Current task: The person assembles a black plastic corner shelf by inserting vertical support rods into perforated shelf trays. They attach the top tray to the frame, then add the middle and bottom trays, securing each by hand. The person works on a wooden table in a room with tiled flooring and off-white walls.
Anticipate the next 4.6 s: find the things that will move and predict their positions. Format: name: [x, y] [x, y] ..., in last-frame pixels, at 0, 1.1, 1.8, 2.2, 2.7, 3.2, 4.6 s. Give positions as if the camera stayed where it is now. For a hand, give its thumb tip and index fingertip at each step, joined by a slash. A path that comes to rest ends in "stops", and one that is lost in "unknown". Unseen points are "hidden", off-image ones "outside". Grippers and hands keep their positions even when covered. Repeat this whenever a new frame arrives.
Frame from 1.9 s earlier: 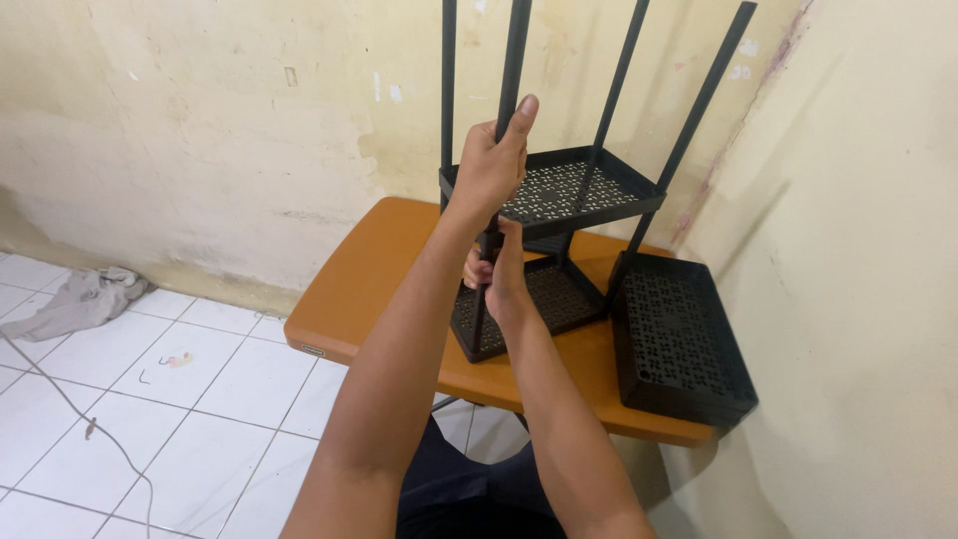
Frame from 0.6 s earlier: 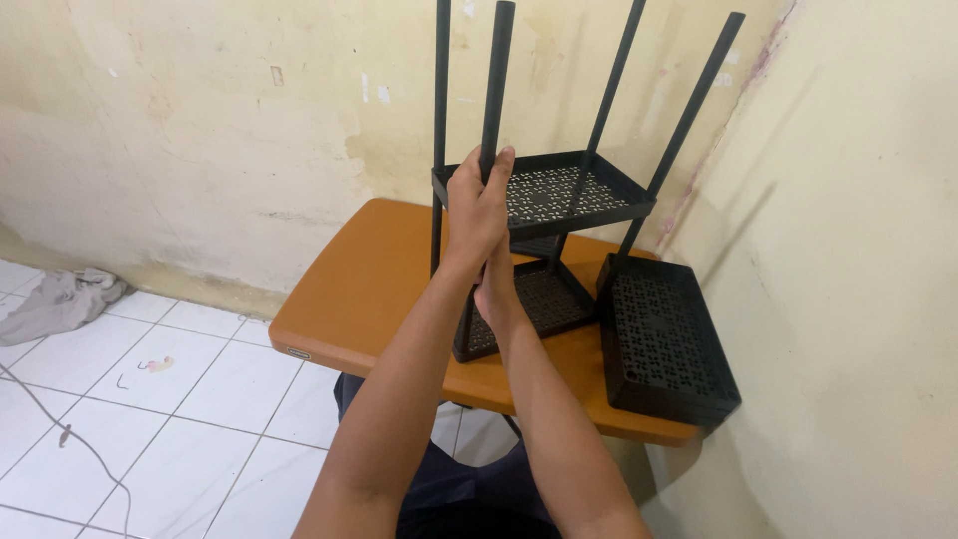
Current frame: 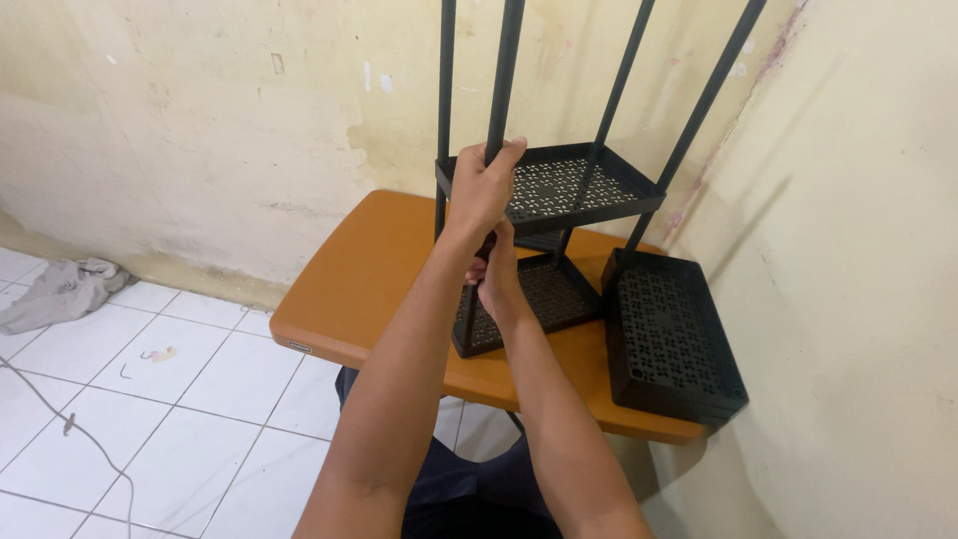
black plastic shelf frame with rods: [551, 198] [557, 198] [555, 197] [554, 204] [553, 202] [547, 201] [516, 204]
left hand: [521, 137]/[507, 174] [517, 97]/[501, 145] [512, 136]/[515, 159] [522, 135]/[518, 169] [517, 129]/[507, 170] [501, 171]/[485, 168] [429, 198]/[430, 198]
right hand: [501, 209]/[483, 252] [502, 210]/[472, 217] [492, 224]/[478, 218] [473, 237]/[469, 238] [505, 207]/[467, 214] [470, 231]/[470, 215] [654, 199]/[661, 184]

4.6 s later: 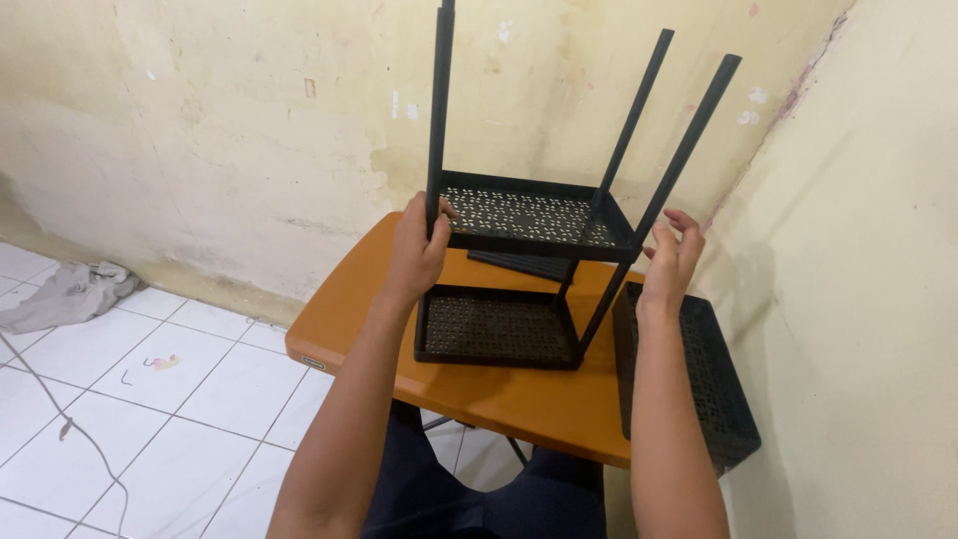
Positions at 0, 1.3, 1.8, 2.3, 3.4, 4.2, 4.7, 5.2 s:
left hand: [444, 215]/[444, 215] [435, 215]/[425, 201] [435, 218]/[426, 210] [445, 138]/[441, 159] [434, 144]/[434, 168] [429, 171]/[422, 188] [427, 227]/[395, 207] [417, 222]/[412, 221]
right hand: [659, 227]/[666, 213] [612, 232]/[612, 224] [611, 237]/[610, 231] [660, 160]/[650, 177] [657, 161]/[637, 186] [641, 172]/[622, 189] [626, 238]/[623, 233] [634, 250]/[620, 240]

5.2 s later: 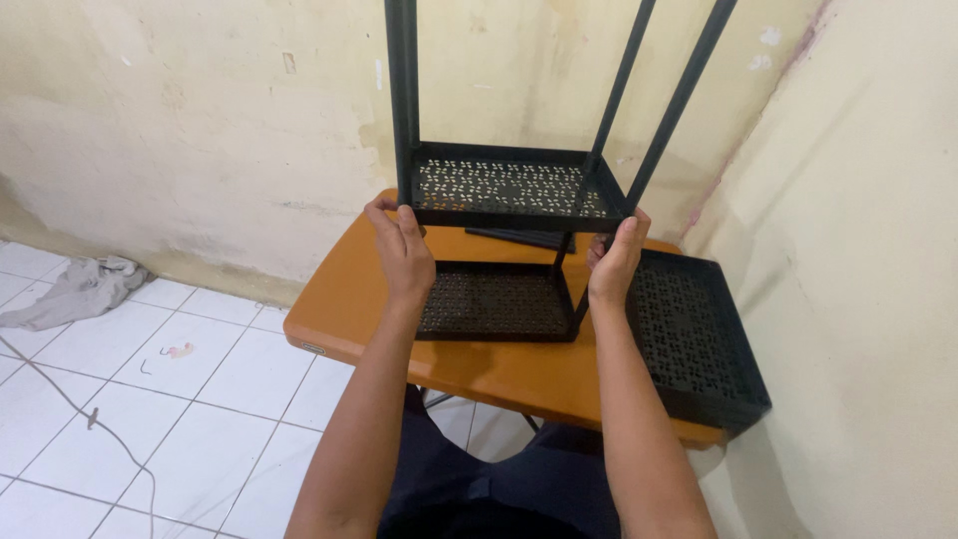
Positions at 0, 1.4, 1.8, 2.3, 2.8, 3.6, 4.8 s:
black plastic shelf frame with rods: [509, 196] [503, 186] [502, 184] [503, 183] [501, 171] [478, 201] [478, 201]
left hand: [402, 204]/[399, 202] [397, 244]/[412, 268] [395, 243]/[411, 267] [395, 244]/[411, 263] [390, 238]/[409, 258] [397, 276]/[386, 273] [646, 303]/[631, 295]
right hand: [633, 217]/[619, 207] [595, 254]/[578, 284] [591, 260]/[577, 285] [573, 263]/[571, 288] [565, 264]/[566, 277] [594, 313]/[599, 304] [735, 410]/[748, 406]

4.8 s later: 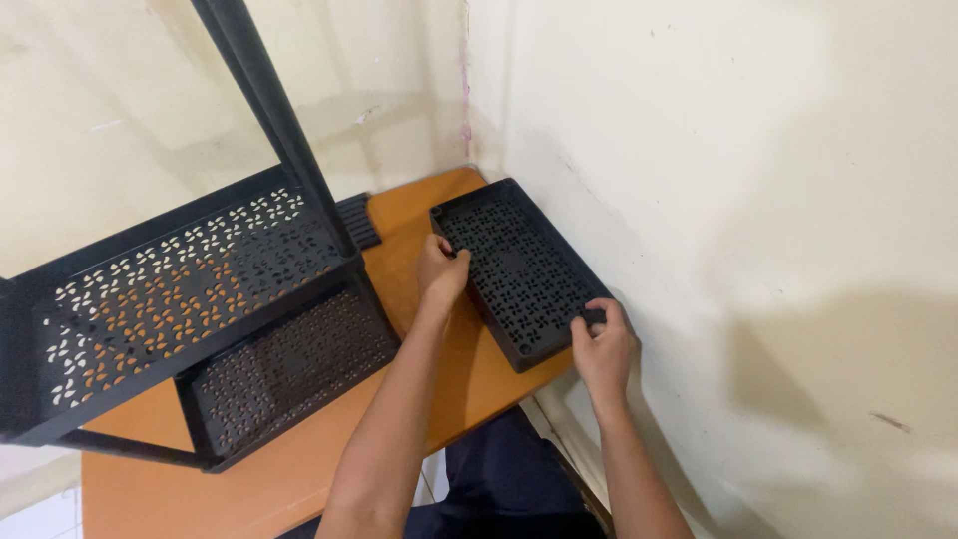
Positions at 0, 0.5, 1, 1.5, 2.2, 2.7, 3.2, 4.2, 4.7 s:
black plastic shelf frame with rods: [180, 296] [180, 296] [180, 296] [180, 296] [180, 296] [180, 296] [180, 296] [22, 299] [29, 293]
black perforated shelf tray: [521, 269] [522, 249] [423, 173] [259, 89] outside outside outside outside outside
left hand: [463, 252]/[446, 253] [450, 217]/[421, 205] [348, 151]/[331, 131] [135, 111]/[101, 66] outside outside outside outside outside
right hand: [580, 318]/[589, 306] [602, 319]/[596, 323] [548, 292]/[557, 247] [459, 240]/[474, 163] outside outside outside outside outside

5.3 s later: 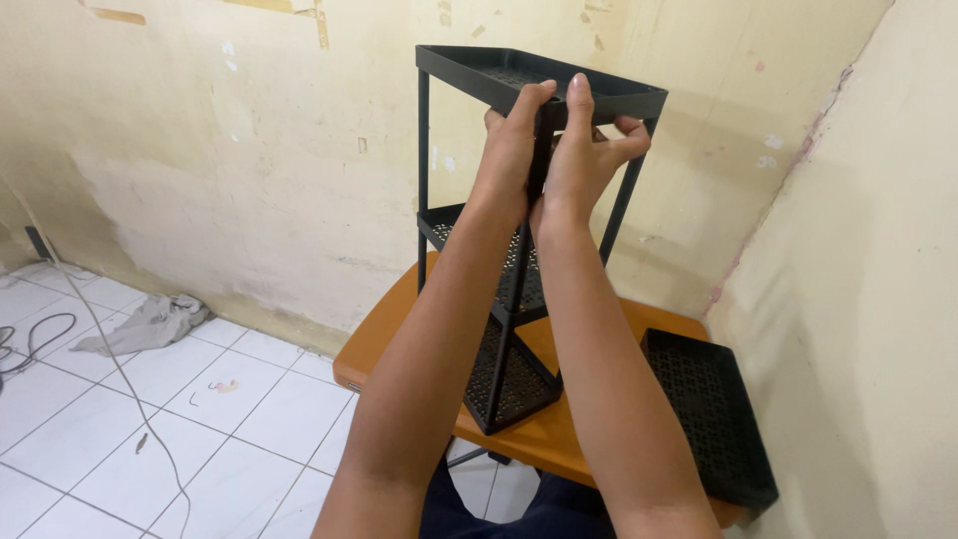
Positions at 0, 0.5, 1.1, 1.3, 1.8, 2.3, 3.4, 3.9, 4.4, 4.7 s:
left hand: [548, 88]/[521, 109] [542, 72]/[550, 111] [532, 69]/[530, 114] [528, 75]/[542, 99] [505, 60]/[536, 119] [523, 67]/[536, 126] [526, 77]/[530, 127] [513, 95]/[491, 123] [541, 167]/[531, 69] [546, 144]/[538, 79]
right hand: [580, 85]/[616, 110] [567, 67]/[533, 118] [556, 68]/[528, 124] [556, 75]/[525, 118] [595, 136]/[605, 118] [580, 155]/[556, 84] [566, 159]/[550, 91] [570, 140]/[546, 154] [564, 59]/[510, 97] [568, 71]/[526, 107]

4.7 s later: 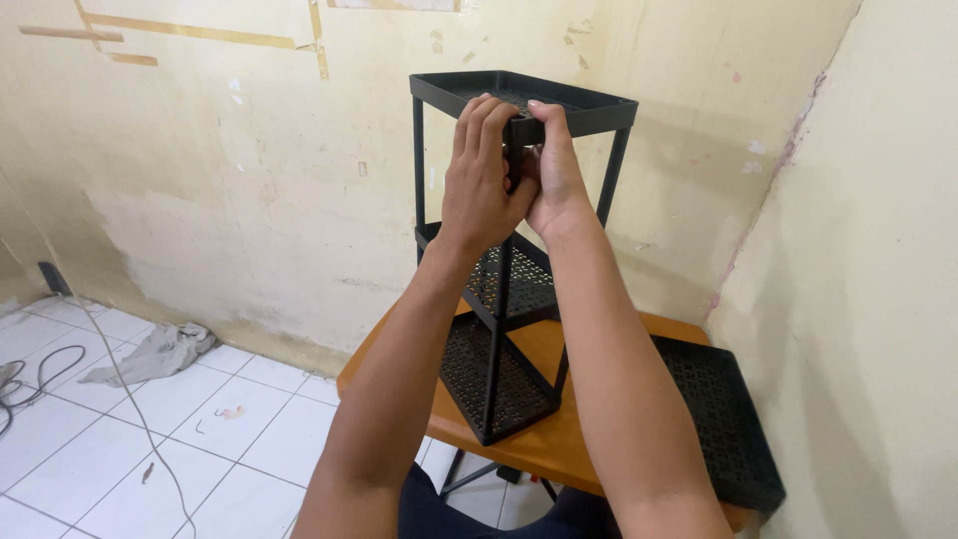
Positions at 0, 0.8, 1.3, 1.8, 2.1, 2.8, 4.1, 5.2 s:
black plastic shelf frame with rods: [503, 279] [500, 278] [497, 277] [495, 277] [502, 279] [502, 283] [503, 279] [478, 280]
black perforated shelf tray: [521, 102] [516, 101] [515, 102] [513, 104] [516, 107] [514, 107] [521, 107] [480, 111]
left hand: [524, 167]/[511, 108] [525, 164]/[501, 107] [521, 166]/[508, 110] [514, 165]/[503, 114] [517, 165]/[508, 109] [515, 172]/[506, 114] [480, 160]/[477, 113] [414, 149]/[412, 104]
right hand: [540, 99]/[503, 134] [518, 104]/[498, 137] [535, 103]/[497, 148] [538, 106]/[492, 140] [586, 151]/[592, 114] [576, 159]/[564, 113] [630, 136]/[592, 173] [564, 159]/[536, 196]

